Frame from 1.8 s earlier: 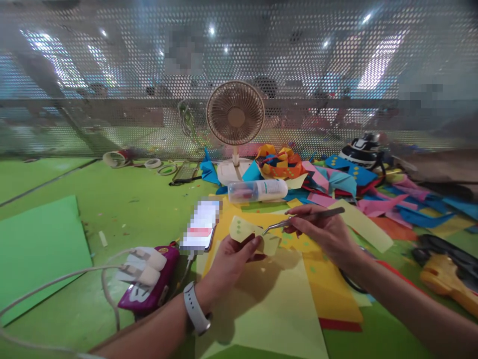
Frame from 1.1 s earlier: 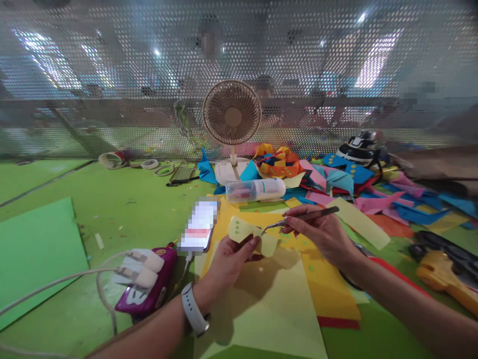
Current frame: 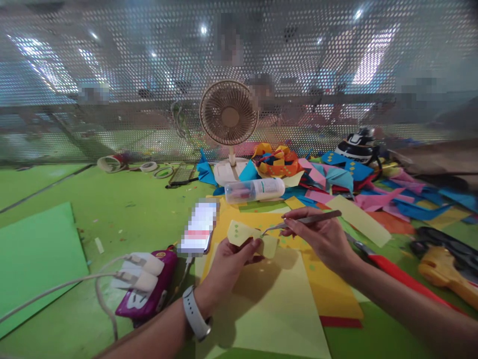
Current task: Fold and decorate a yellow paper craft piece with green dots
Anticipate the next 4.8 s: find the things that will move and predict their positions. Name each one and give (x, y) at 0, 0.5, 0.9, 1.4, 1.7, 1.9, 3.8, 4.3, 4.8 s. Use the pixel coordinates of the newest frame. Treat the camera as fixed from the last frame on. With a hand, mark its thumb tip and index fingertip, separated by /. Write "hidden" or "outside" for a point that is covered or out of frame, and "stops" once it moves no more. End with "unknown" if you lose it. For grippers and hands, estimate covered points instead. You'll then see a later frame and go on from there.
pale yellow paper cutout with green dots: (252, 236) (251, 237) (250, 235) (251, 234) (251, 234) (248, 234) (237, 223) (242, 224) (242, 225)
metal tweezers: (302, 220) (306, 218) (306, 217) (313, 208) (327, 200) (322, 213) (314, 294) stops
yellow hot glue gun: (447, 272) (447, 272) (447, 272) (447, 272) (447, 272) (447, 272) hidden (303, 248) (302, 249)
left hand: (262, 242)/(261, 238) (264, 245)/(260, 241) (260, 241)/(257, 245) (260, 241)/(253, 232) (261, 246)/(250, 224) (258, 243)/(248, 222) (251, 233)/(244, 229) (256, 238)/(252, 235) (256, 238)/(253, 239)
right hand: (289, 221)/(285, 218) (293, 219)/(291, 214) (295, 216)/(291, 213) (303, 207)/(298, 206) (312, 199)/(307, 196) (307, 218)/(303, 212) unknown

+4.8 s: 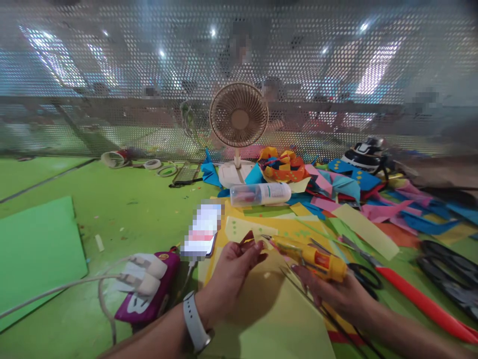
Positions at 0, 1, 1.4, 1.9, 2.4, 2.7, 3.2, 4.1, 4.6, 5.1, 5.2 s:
pale yellow paper cutout with green dots: (250, 229) (251, 230) (251, 231) (248, 229) (251, 226) (251, 227) (251, 228) (234, 220) stops
metal tweezers: (324, 311) (324, 311) (324, 311) (324, 311) (324, 311) (324, 311) (324, 311) (323, 256) (294, 228) (285, 240) (284, 241)
yellow hot glue gun: (314, 258) (312, 259) (312, 259) (317, 268) (423, 277) (470, 286) (466, 289) stops
left hand: (266, 244)/(261, 244) (265, 246)/(260, 249) (265, 246)/(260, 249) (266, 244)/(266, 250) (265, 241)/(259, 239) (264, 241)/(260, 237) (263, 241)/(257, 236) (249, 230)/(241, 224) (246, 227)/(238, 223) stops
right hand: (294, 275)/(304, 283) (293, 278)/(300, 278) (292, 277)/(295, 276) (310, 278)/(309, 272) (433, 298)/(428, 279) (474, 305)/outside (415, 310)/(414, 307) (327, 249)/(318, 251) (288, 224)/(280, 229) (278, 244)/(271, 238) (278, 246)/(271, 241)

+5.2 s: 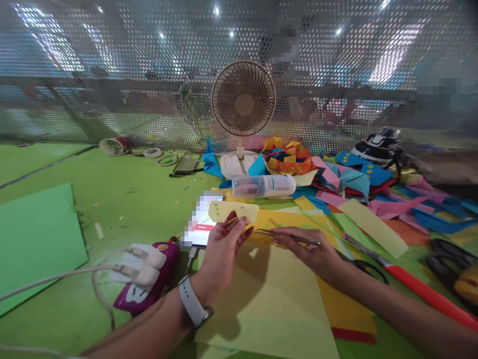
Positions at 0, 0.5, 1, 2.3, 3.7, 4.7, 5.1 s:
pale yellow paper cutout with green dots: (233, 211) (234, 213) (234, 212) (235, 213) (242, 219) stops
metal tweezers: (288, 235) (288, 237) (290, 236) (287, 238) (301, 238) (304, 226) (305, 226)
left hand: (248, 220)/(240, 216) (249, 221)/(241, 218) (248, 222)/(241, 219) (248, 222)/(240, 219) (252, 231)/(244, 223) (257, 234)/(243, 222) (258, 235)/(246, 223)
right hand: (281, 240)/(273, 235) (280, 240)/(272, 236) (282, 238)/(274, 234) (281, 241)/(273, 236) (293, 239)/(285, 234) (301, 223)/(298, 222) (300, 222)/(299, 223)

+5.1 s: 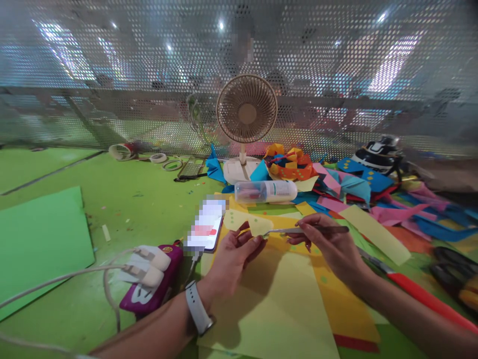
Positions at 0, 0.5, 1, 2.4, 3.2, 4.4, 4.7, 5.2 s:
pale yellow paper cutout with green dots: (247, 222) (249, 223) (252, 225) (251, 226) (260, 230) (255, 237) (258, 234) (255, 227)
metal tweezers: (306, 230) (310, 228) (309, 232) (309, 241) (303, 237) (302, 252) (303, 245) (319, 227)
left hand: (260, 238)/(249, 227) (263, 241)/(251, 229) (264, 242)/(254, 231) (265, 237)/(257, 236) (274, 245)/(267, 240) (278, 249)/(278, 253) (277, 250)/(273, 244) (270, 242)/(262, 239)
right hand: (302, 227)/(301, 227) (306, 223)/(305, 223) (306, 229)/(303, 227) (302, 240)/(300, 239) (290, 240)/(284, 233) (291, 257)/(282, 247) (290, 250)/(284, 241) (302, 227)/(295, 219)

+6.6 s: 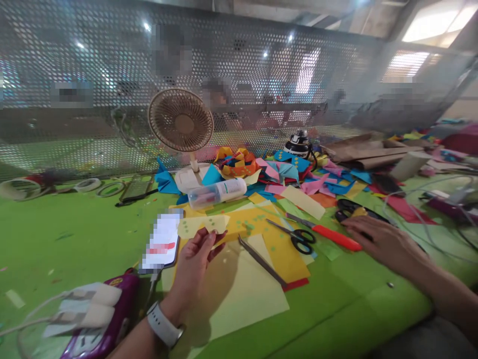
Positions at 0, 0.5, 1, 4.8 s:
pale yellow paper cutout with green dots: (203, 225) (206, 229) (207, 230) (215, 232)
yellow hot glue gun: (361, 214) hidden hidden (261, 255)
left hand: (217, 234)/(213, 231) (220, 237)/(217, 237) (220, 240)/(218, 238) (227, 244)/(232, 250)

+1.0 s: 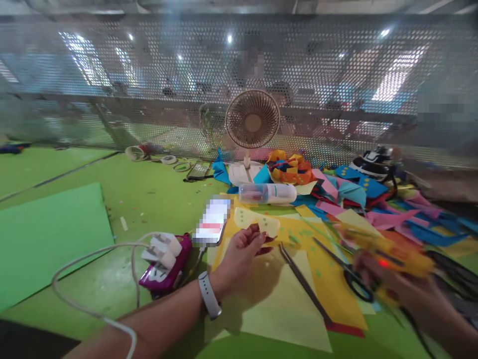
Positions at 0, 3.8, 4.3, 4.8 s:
yellow hot glue gun: hidden (308, 268) (384, 280) (474, 295)
left hand: (269, 235)/(264, 233) (272, 241)/(275, 249) (273, 236)/(270, 234) (267, 231)/(264, 230)

